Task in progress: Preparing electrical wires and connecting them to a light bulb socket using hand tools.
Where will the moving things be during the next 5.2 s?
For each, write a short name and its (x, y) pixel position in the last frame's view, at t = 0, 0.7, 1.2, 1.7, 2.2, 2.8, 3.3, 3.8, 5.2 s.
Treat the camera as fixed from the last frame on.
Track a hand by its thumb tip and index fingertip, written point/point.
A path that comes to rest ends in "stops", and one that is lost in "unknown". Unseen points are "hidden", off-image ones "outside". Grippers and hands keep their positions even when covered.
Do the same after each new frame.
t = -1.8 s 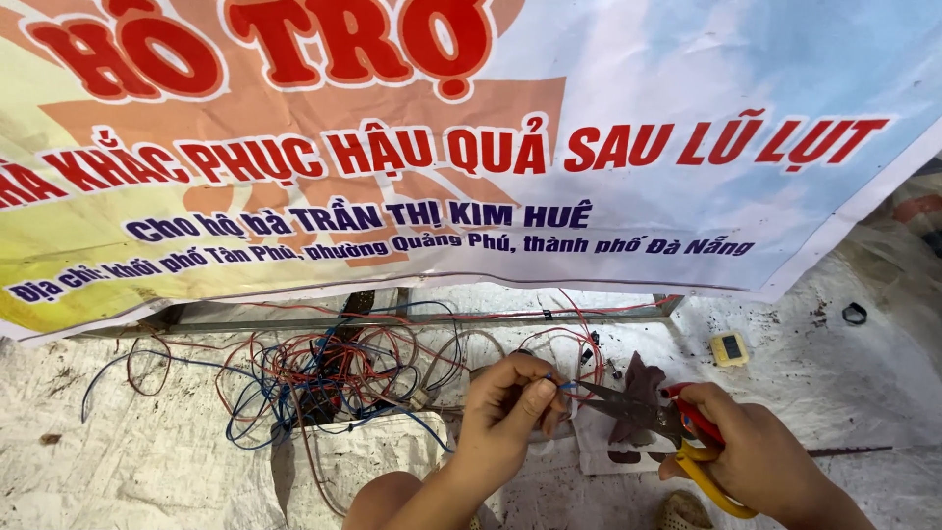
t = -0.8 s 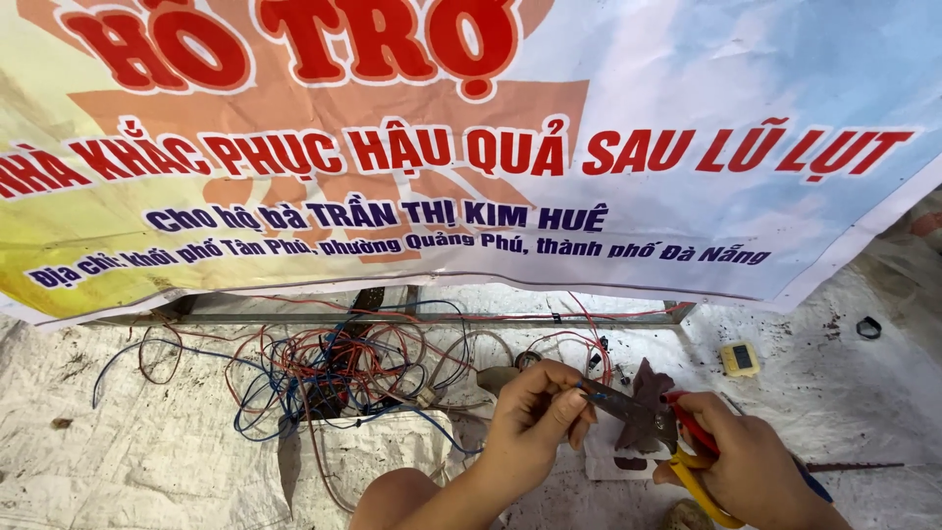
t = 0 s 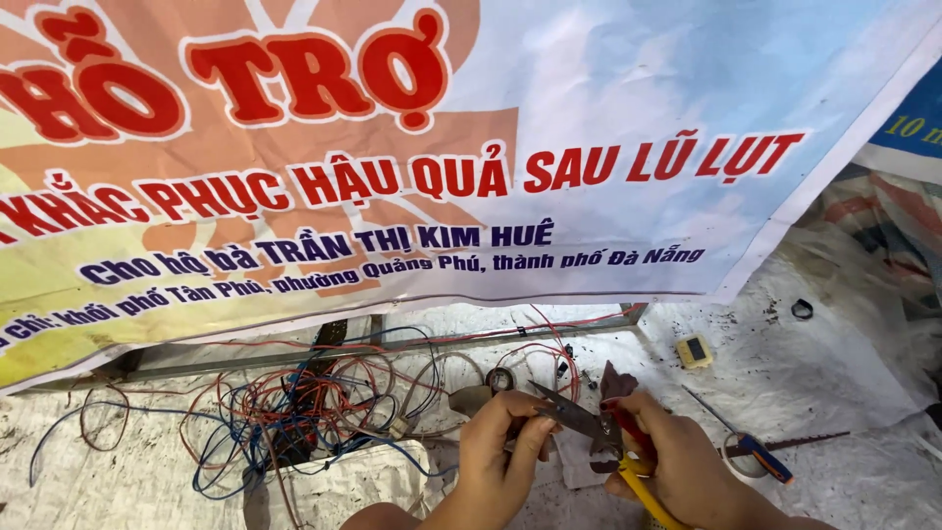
scissors with red and yellow handles: (612, 439) (617, 440) (627, 438) (632, 444) (635, 447) (630, 441) (620, 437) (605, 428) (605, 450)
short blue wire piece: (546, 414) (545, 413) (550, 419) (543, 435) (546, 440) (543, 432) (543, 394) (530, 388) (536, 410)
left hand: (549, 419)/(543, 416) (552, 421)/(548, 410) (551, 424)/(551, 426) (558, 440)/(564, 437) (558, 446)/(560, 439) (558, 439)/(561, 432) (552, 398)/(556, 399) (547, 387)/(550, 390) (582, 449)/(541, 414)
right hand: (608, 494)/(615, 413) (607, 501)/(614, 421) (626, 493)/(632, 418) (631, 498)/(637, 417) (630, 501)/(641, 421) (626, 498)/(636, 418) (606, 481)/(615, 452) (601, 457)/(602, 436) (600, 498)/(604, 450)

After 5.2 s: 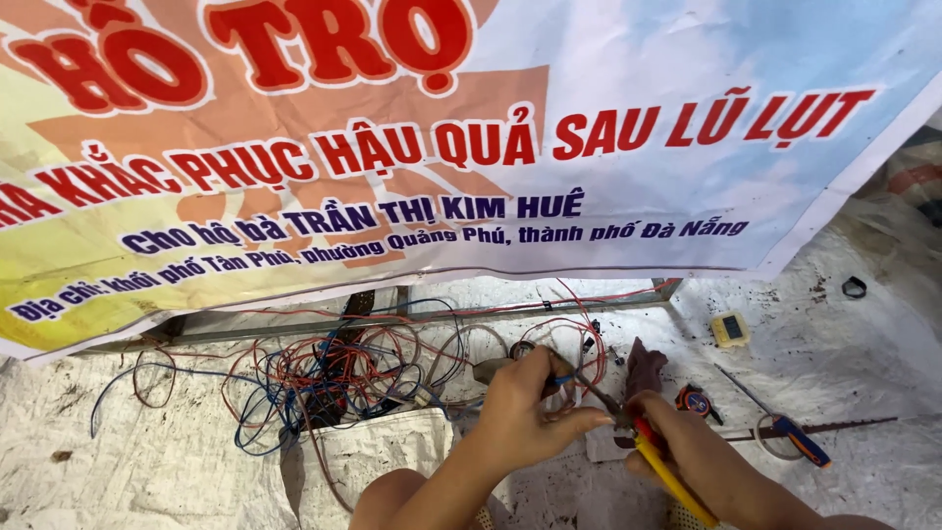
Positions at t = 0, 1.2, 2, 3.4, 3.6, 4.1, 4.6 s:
short blue wire piece: (561, 380) (540, 379) (520, 365) (546, 397) (546, 404) (544, 401) (548, 396)
left hand: (609, 421)/(566, 385) (591, 392)/(536, 404) (546, 357)/(516, 383) (563, 389)/(545, 399) (580, 423)/(545, 419) (595, 409)/(539, 417) (601, 403)/(553, 415)
right hand: (622, 470)/(629, 423) (608, 461)/(625, 406) (617, 466)/(636, 405) (613, 460)/(642, 390) (621, 471)/(639, 402) stops

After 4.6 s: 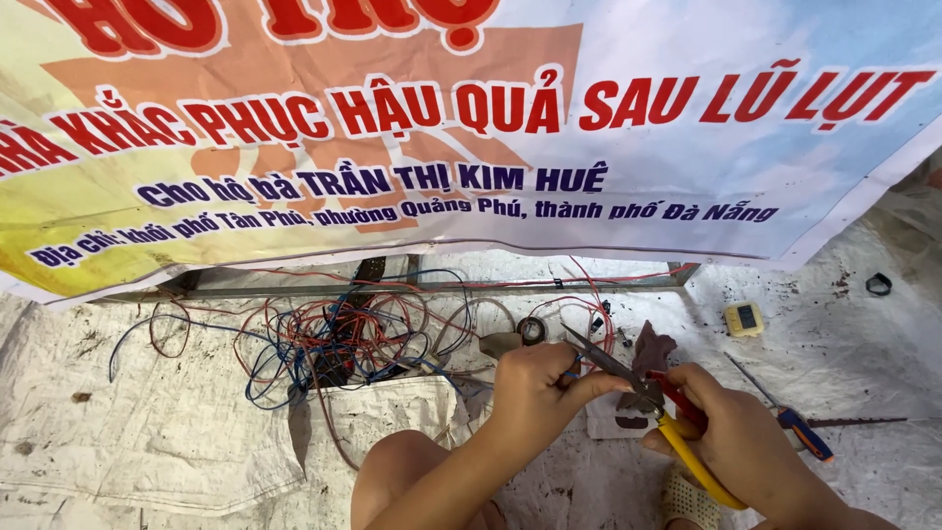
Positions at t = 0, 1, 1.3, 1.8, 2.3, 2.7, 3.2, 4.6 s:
scissors with red and yellow handles: (651, 396) (661, 388) (660, 399) (664, 396) (660, 393) (653, 388) (656, 386) (705, 371)
short blue wire piece: (568, 374) (567, 373) (569, 380) (567, 381) (571, 374) (577, 370) (578, 365) (555, 344)
left hand: (624, 385)/(572, 394) (617, 401)/(569, 397) (615, 407)/(589, 400) (614, 404)/(592, 398) (621, 385)/(588, 385) (626, 368)/(573, 388) (627, 361)/(573, 387) (596, 335)/(553, 371)
right hand: (642, 449)/(663, 392) (656, 448)/(681, 374) (653, 459)/(677, 375) (659, 453)/(682, 376) (650, 446)/(682, 370) (640, 434)/(671, 375) (639, 428)/(672, 376) (693, 396)/(687, 393)

